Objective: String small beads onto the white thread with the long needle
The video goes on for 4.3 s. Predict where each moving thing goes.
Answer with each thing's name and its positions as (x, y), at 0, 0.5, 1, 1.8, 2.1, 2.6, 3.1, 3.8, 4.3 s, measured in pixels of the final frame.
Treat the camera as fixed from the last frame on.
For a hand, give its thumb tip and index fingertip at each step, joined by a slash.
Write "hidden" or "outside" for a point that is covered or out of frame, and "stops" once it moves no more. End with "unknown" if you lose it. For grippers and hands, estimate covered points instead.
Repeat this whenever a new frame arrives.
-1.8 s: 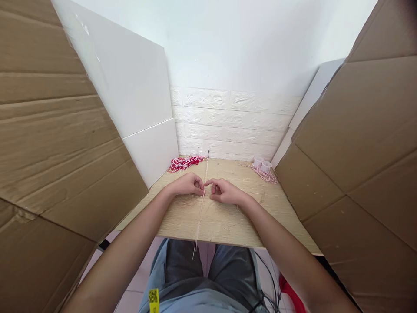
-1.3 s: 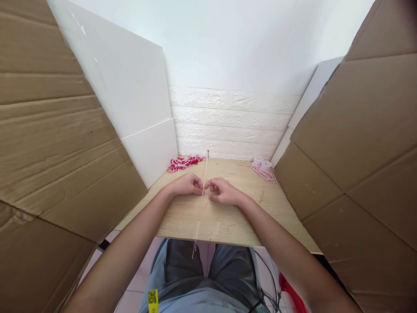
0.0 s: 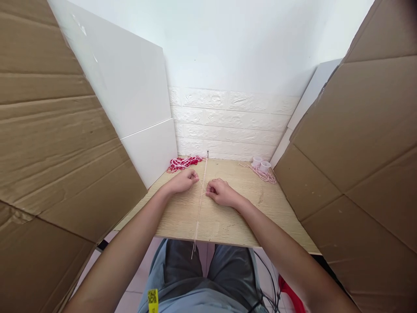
left hand: (200, 180)/(197, 180) (187, 171)/(185, 169) (202, 191)/(202, 189) (186, 171)/(184, 171) (201, 188)/(201, 185) (200, 184)/(199, 186) (197, 183)/(197, 179) (194, 175)/(193, 177) (181, 164)/(181, 166)

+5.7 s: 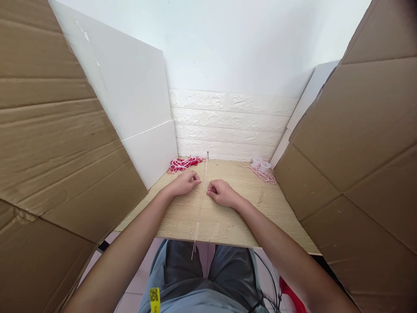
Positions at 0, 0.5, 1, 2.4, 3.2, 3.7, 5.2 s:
left hand: (201, 181)/(198, 183) (202, 177)/(199, 178) (201, 176)/(197, 178) (193, 183)/(197, 182) (196, 189)/(195, 192) (200, 188)/(201, 191) (199, 188)/(198, 191)
right hand: (209, 193)/(210, 192) (211, 192)/(214, 193) (215, 185)/(213, 181) (226, 185)/(221, 178) (213, 191)/(212, 193) (207, 190)/(206, 191) (210, 191)/(208, 192)

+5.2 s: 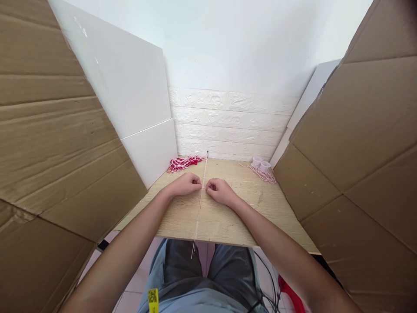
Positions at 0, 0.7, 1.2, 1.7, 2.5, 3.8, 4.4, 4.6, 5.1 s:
left hand: (199, 187)/(198, 190) (197, 185)/(196, 188) (196, 185)/(194, 188) (195, 182)/(195, 184) (194, 181)/(192, 183) (206, 186)/(205, 181) (207, 188)/(205, 187) (206, 187)/(204, 187) (207, 182)/(201, 184)
right hand: (210, 190)/(208, 192) (212, 188)/(211, 190) (213, 187)/(214, 190) (215, 185)/(214, 187) (216, 184)/(216, 187) (206, 187)/(206, 188) (208, 188)/(208, 188) (208, 188)/(209, 188) (212, 184)/(213, 184)

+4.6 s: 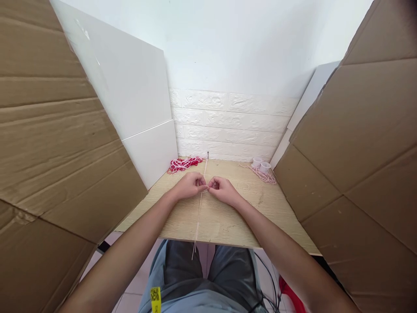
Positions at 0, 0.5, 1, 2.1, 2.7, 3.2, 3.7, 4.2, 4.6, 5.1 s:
thin white thread: (205, 188) (206, 184) (206, 182) (206, 176) (205, 184) (205, 183) (210, 186) (217, 187) (223, 188) (216, 190)
left hand: (206, 187)/(205, 188) (207, 183)/(202, 185) (206, 180)/(200, 185) (202, 172)/(191, 182) (199, 182)/(189, 185) (200, 177)/(193, 182) (212, 191)/(219, 185) (216, 199)/(225, 184) (213, 207)/(227, 197) (211, 185)/(221, 180)
right hand: (209, 189)/(210, 189) (212, 185)/(213, 185) (215, 181)/(216, 181) (248, 163)/(249, 165) (222, 182)/(224, 185) (227, 180)/(228, 180) (222, 179)/(219, 177) (223, 177)/(216, 175) (224, 179)/(218, 174) (222, 180)/(215, 170)

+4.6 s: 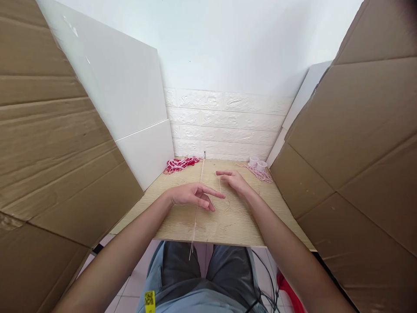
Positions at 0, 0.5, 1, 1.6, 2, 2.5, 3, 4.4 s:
thin white thread: (220, 188) (213, 190) (214, 191) (210, 188) (210, 188) (207, 188) (203, 186) (203, 185)
left hand: (210, 208)/(224, 197) (208, 185)/(218, 180) (205, 186)/(215, 187) (203, 176)/(212, 178) (203, 180)/(212, 184) (202, 179)/(208, 183) (200, 174)/(201, 170) (204, 179)/(205, 183)
right hand: (221, 179)/(215, 174) (219, 180)/(212, 170) (222, 174)/(222, 172) (216, 180)/(211, 174) (224, 174)/(225, 171) (227, 172)/(226, 168) (212, 185)/(209, 183) (208, 185)/(206, 183)

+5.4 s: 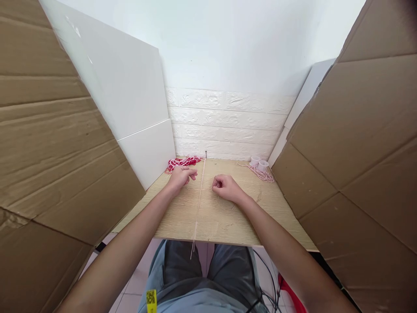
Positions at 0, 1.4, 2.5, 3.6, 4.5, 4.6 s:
left hand: (198, 171)/(196, 176) (203, 191)/(201, 191) (185, 172)/(184, 174) (202, 187)/(198, 188) (180, 165)/(178, 169) (180, 168)/(178, 171)

